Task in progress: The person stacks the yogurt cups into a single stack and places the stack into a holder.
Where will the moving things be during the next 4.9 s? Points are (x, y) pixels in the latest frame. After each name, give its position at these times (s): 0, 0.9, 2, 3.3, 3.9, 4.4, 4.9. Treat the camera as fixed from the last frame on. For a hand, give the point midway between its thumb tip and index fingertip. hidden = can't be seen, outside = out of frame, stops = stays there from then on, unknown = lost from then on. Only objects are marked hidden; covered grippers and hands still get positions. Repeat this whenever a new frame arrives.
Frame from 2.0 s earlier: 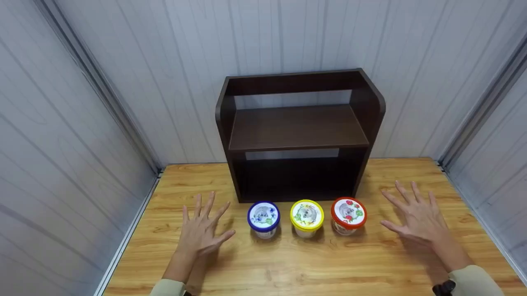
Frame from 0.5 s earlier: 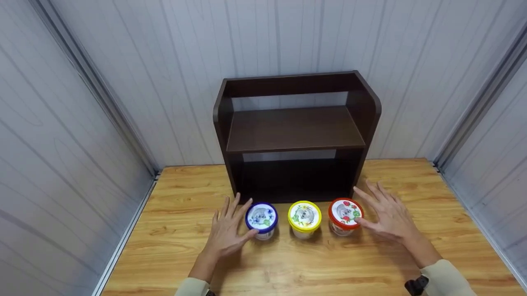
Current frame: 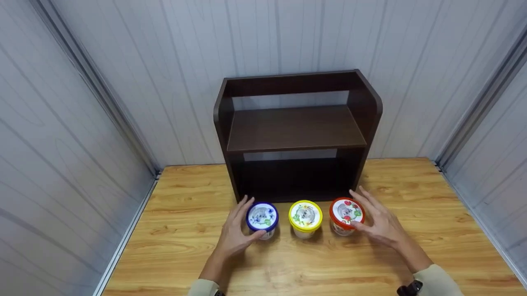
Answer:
yogurt cup with red lid: (346, 216) (346, 216) (346, 216) (348, 200) (341, 191) (330, 185) (313, 184)
right hand: (348, 205) (345, 210) (344, 213) (346, 197) (340, 187) (327, 182) (310, 180)

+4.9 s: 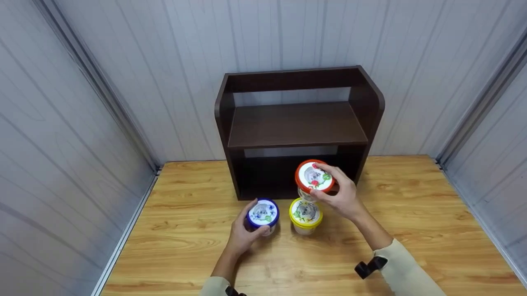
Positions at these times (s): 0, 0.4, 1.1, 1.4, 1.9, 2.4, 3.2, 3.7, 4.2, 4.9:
yogurt cup with red lid: (314, 181) (303, 181) (289, 182) (283, 185) (274, 191) (267, 198) (263, 202) stops
right hand: (311, 177) (299, 178) (285, 179) (279, 181) (268, 188) (262, 195) (258, 198) (256, 198) (256, 198) (270, 194)

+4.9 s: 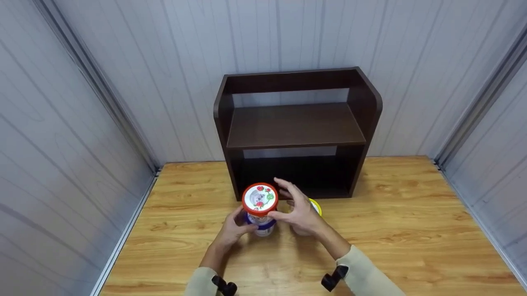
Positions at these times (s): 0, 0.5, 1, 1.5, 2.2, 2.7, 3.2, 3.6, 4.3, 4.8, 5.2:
yogurt cup with yellow lid: (308, 214) (308, 214) (308, 214) (308, 214) (305, 215) (305, 215) (306, 215) (304, 212) (302, 200) (300, 190) (297, 181)
right hand: (268, 195) (285, 189) (296, 189) (302, 196) (301, 208) (301, 213) (301, 212) (300, 210) (300, 197) (299, 186) (296, 177)

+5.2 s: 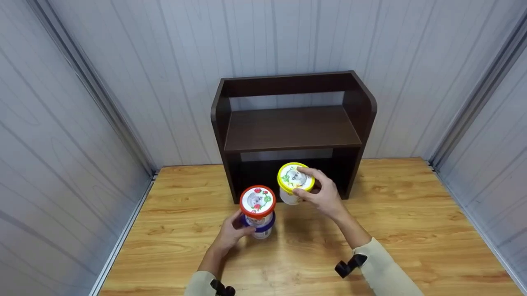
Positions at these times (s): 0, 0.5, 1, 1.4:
yogurt cup with yellow lid: (295, 183) (290, 175) (281, 171) (273, 172)
right hand: (293, 179) (287, 172) (278, 167) (270, 168)

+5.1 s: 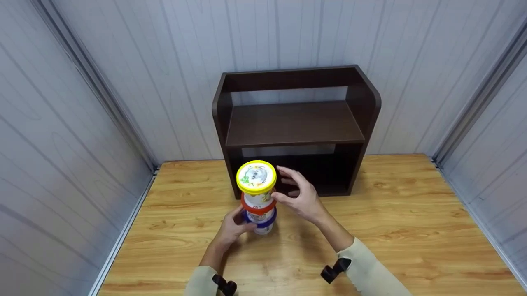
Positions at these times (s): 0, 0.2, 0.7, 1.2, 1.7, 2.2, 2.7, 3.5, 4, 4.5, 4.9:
left hand: (252, 210) (252, 211) (252, 210) (252, 210) (252, 211) (252, 210) (253, 210) (252, 210) (251, 211) (240, 203) (231, 186)
right hand: (272, 179) (273, 182) (274, 192) (273, 203) (270, 209) stops

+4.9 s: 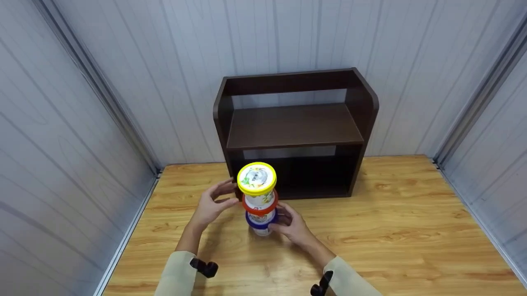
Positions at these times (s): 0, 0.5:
left hand: (232, 187) (218, 163)

